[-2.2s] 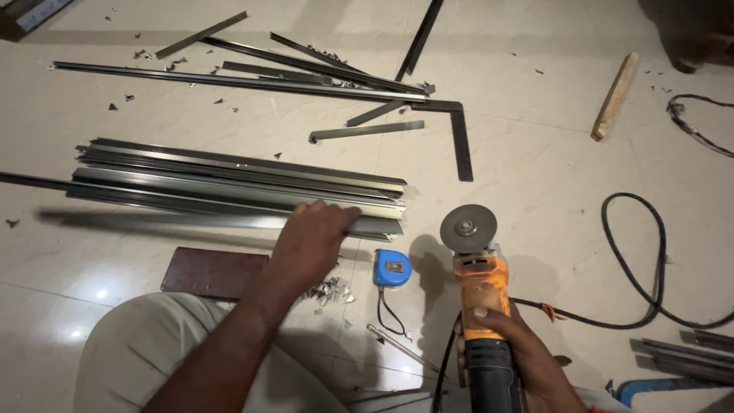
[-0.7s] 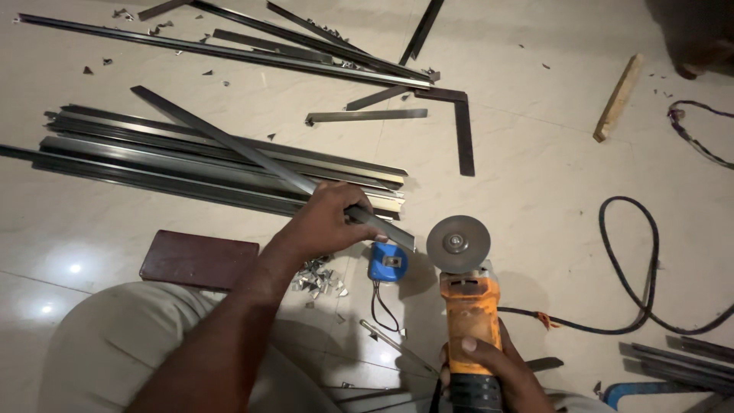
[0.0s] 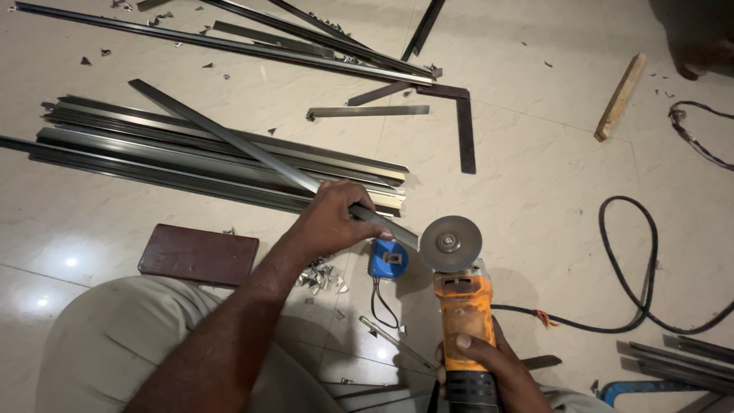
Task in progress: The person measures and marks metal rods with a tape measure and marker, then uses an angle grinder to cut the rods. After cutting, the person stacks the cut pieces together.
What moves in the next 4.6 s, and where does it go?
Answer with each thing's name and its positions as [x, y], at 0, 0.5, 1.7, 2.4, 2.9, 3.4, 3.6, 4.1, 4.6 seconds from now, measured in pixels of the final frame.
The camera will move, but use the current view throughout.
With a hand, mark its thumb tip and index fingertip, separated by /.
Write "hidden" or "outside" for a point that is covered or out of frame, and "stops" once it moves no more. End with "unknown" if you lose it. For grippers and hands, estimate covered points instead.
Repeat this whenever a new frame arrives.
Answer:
orange and black angle grinder: [464, 312] [464, 310] [461, 307] [461, 303] [461, 302] [460, 301] stops
right hand: [457, 327]/[460, 313] [455, 324]/[459, 309] [450, 323]/[460, 307] [449, 315]/[461, 305] stops

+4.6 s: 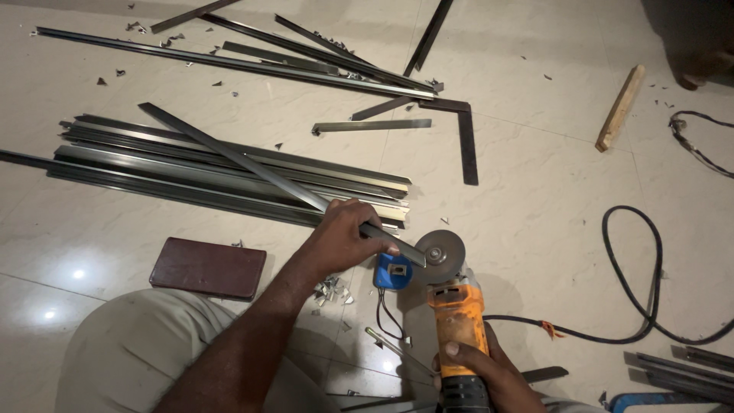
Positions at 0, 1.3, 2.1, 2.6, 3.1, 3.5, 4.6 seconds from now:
orange and black angle grinder: [458, 319] [466, 316] [460, 313] [457, 313] [468, 313] [468, 313] [495, 314]
short metal strip: [281, 181] [280, 177] [281, 179] [279, 179] [276, 172] [232, 208] [224, 210]
left hand: [396, 255]/[374, 238] [393, 245]/[373, 227] [393, 249]/[374, 232] [391, 247]/[374, 229] [364, 224]/[366, 215] [338, 224]/[341, 224] outside/[459, 397]
right hand: [448, 336]/[459, 323] [463, 337]/[459, 320] [451, 328]/[457, 313] [449, 328]/[457, 314] [462, 326]/[456, 322] [462, 326]/[451, 327] [496, 322]/[471, 322]

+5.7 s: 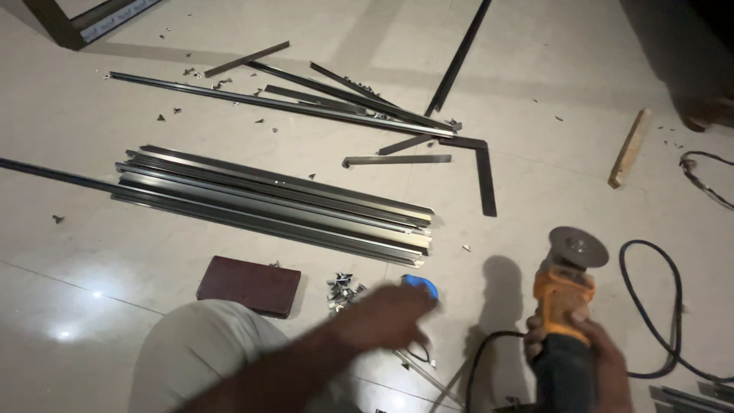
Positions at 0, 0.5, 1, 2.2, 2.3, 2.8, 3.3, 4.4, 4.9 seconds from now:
orange and black angle grinder: [565, 321] [548, 267] [536, 261] [538, 274] [538, 274] [552, 290] [551, 293] [492, 262] [492, 262]
short metal strip: [264, 231] [266, 216] [252, 224] [240, 238] [240, 238] [240, 238] [239, 243] [235, 211] hidden
long metal channel rod: [189, 203] [165, 176] [170, 182] [183, 180] [181, 182] [88, 225] outside stops
bundle of cut metal strips: [273, 197] [273, 197] [273, 197] [273, 197] [273, 197] [273, 197] [273, 197] [255, 187] [255, 196]
left hand: [424, 349]/[435, 312] [366, 249]/[369, 236] [356, 249]/[358, 235] [359, 237]/[376, 224] [358, 236]/[378, 225] [252, 271]/[261, 269] [205, 240]/[200, 238] [229, 211]/[215, 200] [235, 214]/[222, 205]
right hand: [573, 316]/[542, 312] [562, 265]/[536, 263] [554, 259]/[524, 261] [548, 264]/[524, 274] [546, 264]/[524, 275] [537, 283]/[533, 297] [539, 289]/[548, 311] [302, 197]/[326, 151] [290, 229]/[300, 187]

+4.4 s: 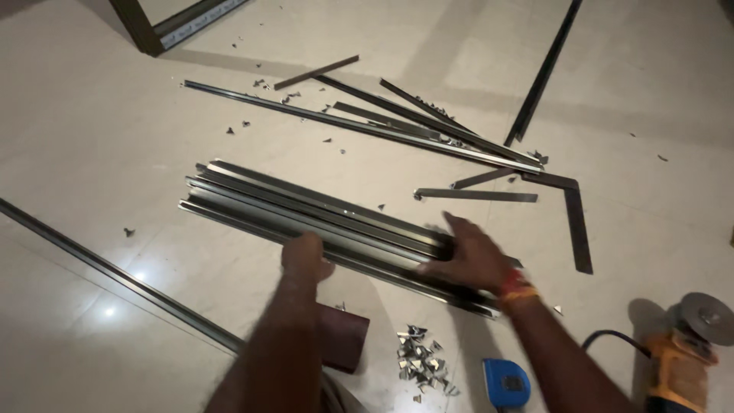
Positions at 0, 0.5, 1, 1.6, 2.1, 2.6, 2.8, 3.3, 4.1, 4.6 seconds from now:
bundle of cut metal strips: [347, 229] [340, 237] [339, 242] [320, 199] [285, 193] [267, 264] [379, 297] [650, 237] [480, 122] [554, 35]
left hand: [331, 263]/[318, 250] [336, 266]/[324, 255] [316, 223]/[311, 240] [353, 176]/[345, 171] [364, 192]/[359, 167] [395, 208]/[397, 180] [462, 168]/[448, 134] [633, 164]/[622, 96] [491, 226]/[484, 183] [503, 211]/[499, 155]
right hand: [426, 271]/[449, 216] [401, 297]/[411, 248] [391, 311]/[408, 261] [420, 302]/[451, 242] [405, 266]/[424, 230] [410, 284]/[434, 219] [395, 293]/[446, 194] [451, 248]/[516, 186] [494, 229]/[510, 180] [513, 164]/[534, 143]

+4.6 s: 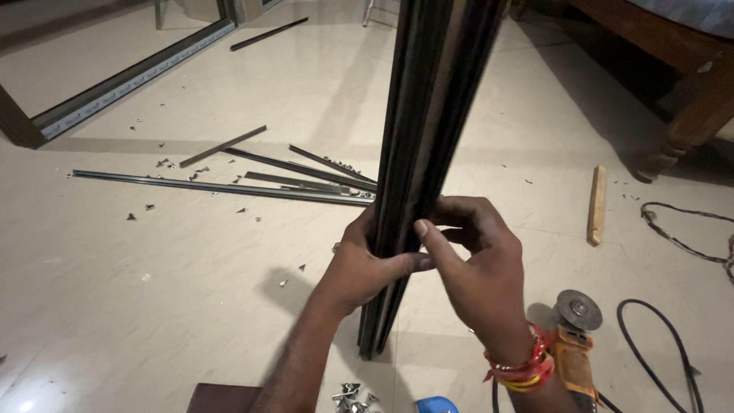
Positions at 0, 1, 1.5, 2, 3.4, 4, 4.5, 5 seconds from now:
bundle of cut metal strips: [414, 172] [409, 177] [405, 179] [382, 182] [396, 179] [404, 184] [414, 184] [424, 182]
left hand: [426, 260]/[414, 215] [423, 256]/[411, 214] [422, 249]/[408, 218] [416, 246]/[399, 227] [414, 247]/[410, 228] [414, 246]/[413, 212] [415, 243]/[412, 227] [427, 247]/[417, 216]
right hand: [423, 226]/[435, 206] [441, 204]/[438, 192] [450, 202]/[442, 199] [464, 205]/[462, 210] [448, 183]/[467, 159] [442, 194]/[443, 193] [468, 192]/[455, 194] [443, 198]/[436, 187]

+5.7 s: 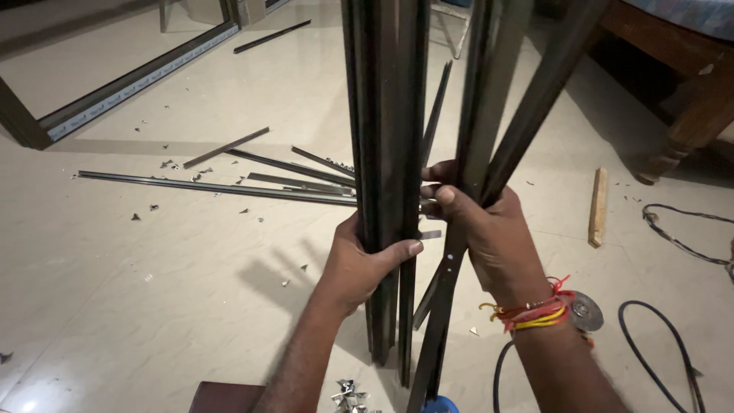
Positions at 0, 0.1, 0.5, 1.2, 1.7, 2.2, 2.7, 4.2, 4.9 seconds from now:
bundle of cut metal strips: [404, 184] [403, 184] [412, 184] [417, 184] [420, 184] [411, 184] [437, 180] [436, 182] [444, 179]
left hand: [417, 246]/[407, 223] [418, 245]/[406, 224] [422, 251]/[410, 227] [422, 248]/[412, 225] [422, 249]/[411, 228] [419, 243]/[406, 215] [430, 243]/[420, 220] [422, 241]/[421, 229] [432, 244]/[425, 232]
right hand: [441, 189]/[437, 175] [443, 187]/[445, 174] [423, 192]/[425, 181] [438, 184]/[432, 177] [433, 189]/[421, 178] [456, 186]/[460, 163] [432, 190]/[440, 168] [436, 194]/[455, 153] [464, 197]/[469, 177]

